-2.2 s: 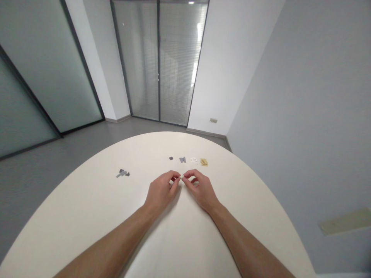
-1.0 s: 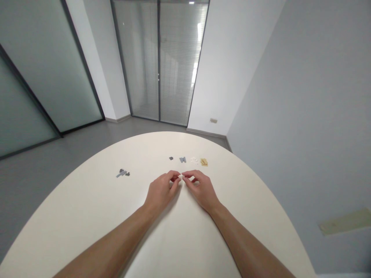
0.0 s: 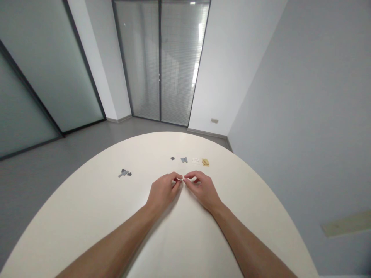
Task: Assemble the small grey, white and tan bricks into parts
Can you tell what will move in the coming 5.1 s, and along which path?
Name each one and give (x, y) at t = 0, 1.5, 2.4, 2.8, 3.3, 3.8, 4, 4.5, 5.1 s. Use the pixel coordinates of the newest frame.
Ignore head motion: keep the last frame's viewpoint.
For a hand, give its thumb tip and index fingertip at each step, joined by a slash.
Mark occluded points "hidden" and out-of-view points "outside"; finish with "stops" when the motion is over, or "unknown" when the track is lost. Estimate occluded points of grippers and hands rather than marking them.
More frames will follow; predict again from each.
small white brick piece: (183, 179) (191, 168) (196, 163) stops
small dark grey brick piece: (130, 174) (130, 174) (130, 174) (130, 174) (130, 174) (130, 174) (130, 174) (140, 172) (169, 175)
left hand: (179, 181)/(183, 180) (177, 183)/(179, 180) (177, 183)/(179, 180) (178, 183)/(180, 180) (177, 183)/(180, 180) (173, 179)/(171, 172) (166, 174)/(159, 168) (166, 174)/(158, 169) (167, 176)/(173, 168)
right hand: (186, 179)/(184, 179) (195, 169)/(193, 169) (198, 163)/(198, 162) (196, 162)/(197, 162) (194, 164)/(195, 163) (182, 173)/(184, 167) (182, 173)/(184, 167) (182, 173)/(184, 168) (184, 176)/(185, 167)

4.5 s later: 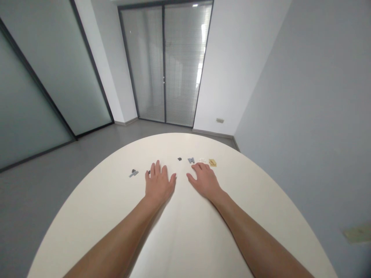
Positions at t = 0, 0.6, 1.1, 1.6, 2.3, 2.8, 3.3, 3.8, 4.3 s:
small dark grey brick piece: (149, 172) (178, 176) (184, 179) (188, 179) (189, 177) stops
left hand: (173, 174)/(166, 169) (175, 177)/(180, 169) (180, 180)/(186, 178) (186, 182)/(191, 180) (187, 179)/(189, 177) (187, 177)/(188, 177) (187, 177)/(189, 176) (187, 179)/(190, 176) (188, 180)/(190, 176)
right hand: (189, 174)/(192, 168) (192, 176)/(192, 168) (194, 182)/(190, 180) (191, 181)/(189, 181) (193, 177)/(190, 176) stops

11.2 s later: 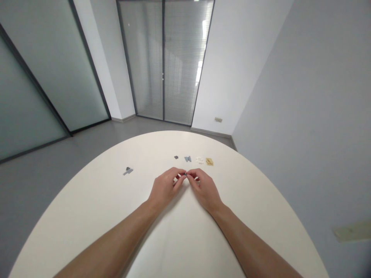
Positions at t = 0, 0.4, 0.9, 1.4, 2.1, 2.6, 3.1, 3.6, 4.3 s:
small dark grey brick piece: (186, 175) (185, 176) (186, 177) (185, 178) (177, 176) (175, 166) (173, 158) stops
left hand: (184, 176)/(187, 175) (183, 176)/(186, 175) (183, 179)/(186, 177) (182, 180)/(186, 179) (176, 178)/(177, 175) (177, 180)/(180, 173) (174, 172)/(172, 156) (174, 171)/(173, 155) (156, 166)/(146, 156)
right hand: (189, 176)/(186, 175) (187, 178)/(184, 177) (188, 179)/(188, 180) (188, 180)/(188, 181) (185, 182)/(184, 177) (186, 179)/(183, 178) stops

